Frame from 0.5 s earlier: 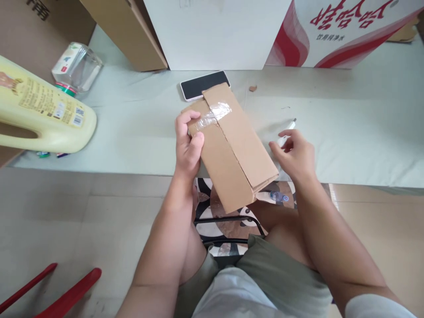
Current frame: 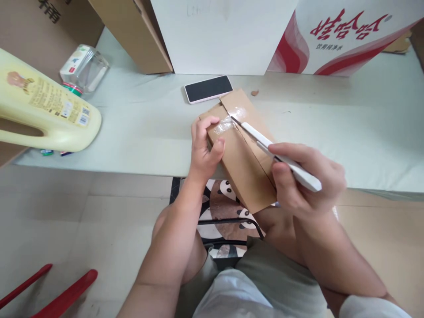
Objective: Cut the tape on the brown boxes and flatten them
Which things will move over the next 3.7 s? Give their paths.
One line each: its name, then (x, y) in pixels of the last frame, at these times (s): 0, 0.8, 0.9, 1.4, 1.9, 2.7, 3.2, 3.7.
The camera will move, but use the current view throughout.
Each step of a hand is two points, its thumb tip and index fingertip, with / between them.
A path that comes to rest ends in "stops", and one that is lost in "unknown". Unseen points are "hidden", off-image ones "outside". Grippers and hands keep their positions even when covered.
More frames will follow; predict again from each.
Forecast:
small brown cardboard box: (244, 148) (244, 148) (244, 148) (244, 149) (246, 149) (232, 126) (243, 120) (247, 123)
white utility knife: (272, 148) (263, 148) (266, 149) (266, 148) (293, 154) (297, 122) (297, 122) hidden
left hand: (222, 143)/(217, 121) (225, 141)/(220, 121) (225, 141)/(220, 122) (224, 141)/(220, 121) (222, 141)/(218, 120) (196, 119)/(195, 119) (205, 129)/(199, 124) (213, 136)/(205, 120)
right hand: (276, 166)/(267, 155) (263, 160)/(257, 160) (267, 160)/(261, 162) (265, 159)/(260, 161) (312, 163)/(298, 160) (280, 147)/(276, 142) (278, 161)/(284, 126) (269, 158)/(281, 129)

